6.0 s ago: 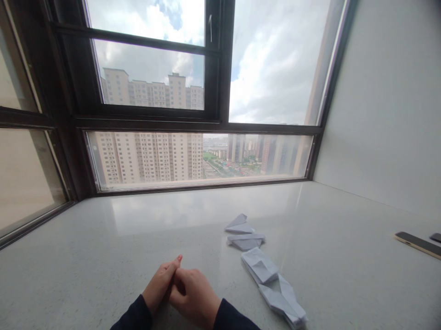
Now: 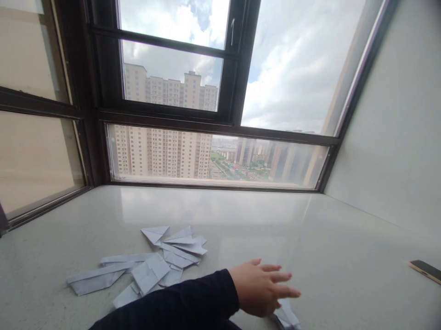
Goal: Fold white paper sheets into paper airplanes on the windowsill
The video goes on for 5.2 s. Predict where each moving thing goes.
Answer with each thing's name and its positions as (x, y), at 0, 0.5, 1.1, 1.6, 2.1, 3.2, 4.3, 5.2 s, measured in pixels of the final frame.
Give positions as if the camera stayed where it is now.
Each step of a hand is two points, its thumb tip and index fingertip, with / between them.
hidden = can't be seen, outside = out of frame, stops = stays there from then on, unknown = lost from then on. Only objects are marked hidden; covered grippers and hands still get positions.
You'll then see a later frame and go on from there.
triangular white paper airplane: (155, 235) (155, 235) (160, 229) (171, 224) (169, 224) (171, 227) (175, 231) (136, 223)
long white paper airplane: (98, 278) (98, 278) (116, 264) (133, 251) (135, 249) (140, 251) (151, 252) (103, 246)
rectangular folded white paper: (150, 272) (150, 272) (159, 276) (147, 301) (149, 298) (149, 298) (147, 284) (83, 282)
tapered folded white paper: (178, 258) (178, 258) (177, 258) (176, 260) (183, 264) (173, 263) (172, 253) (120, 244)
small folded white paper: (286, 314) (208, 285) (189, 277) (194, 279) (200, 281) (198, 287) (206, 284) (139, 267)
left hand: (276, 309)/(294, 294) (224, 285)/(227, 272) (165, 254)/(167, 239) (169, 250)/(168, 236) (163, 248)/(166, 238) (178, 237)/(180, 226) (213, 272)/(210, 241) (166, 258)/(171, 239)

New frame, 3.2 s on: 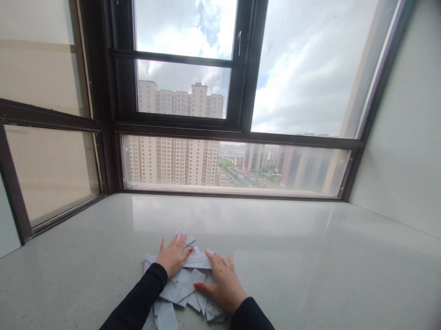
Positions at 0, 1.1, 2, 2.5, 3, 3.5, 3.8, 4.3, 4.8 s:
triangular white paper airplane: (183, 239) (189, 245) (149, 236) (142, 232) stops
long white paper airplane: (152, 264) (164, 267) (116, 257) (94, 256) stops
rectangular folded white paper: (164, 316) (159, 303) (96, 297) (103, 304) stops
tapered folded white paper: (186, 280) (185, 269) (132, 256) (123, 252) stops
small folded white paper: (214, 311) (223, 308) (150, 282) stops
left hand: (191, 249)/(192, 237) (231, 293)/(225, 256) (179, 274)/(183, 251) (222, 302)/(232, 280) (186, 272)/(192, 255) (196, 272)/(192, 285) (197, 274)/(192, 285) (197, 274)/(192, 286) (200, 278)/(194, 288)
right hand: (198, 282)/(205, 253) (235, 243)/(229, 236) (223, 247)/(219, 241) (226, 246)/(222, 239) (216, 249)/(212, 248) (209, 260)/(208, 282) (206, 269)/(206, 286) stops

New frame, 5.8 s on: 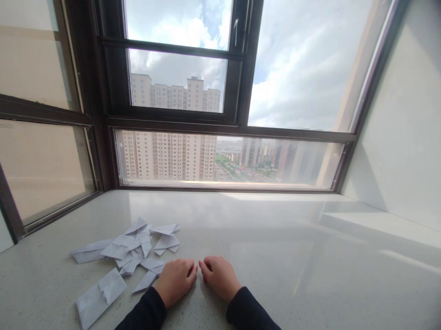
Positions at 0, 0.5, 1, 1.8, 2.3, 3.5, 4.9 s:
small folded white paper: (149, 275) (149, 275) (149, 275) (149, 275) (149, 275) (149, 275) (151, 259)
left hand: (195, 265)/(191, 277) (195, 266)/(191, 277) (194, 266)/(190, 278) (195, 266)/(191, 278) (195, 266)/(191, 277) (195, 266)/(192, 278) (164, 263)/(175, 254)

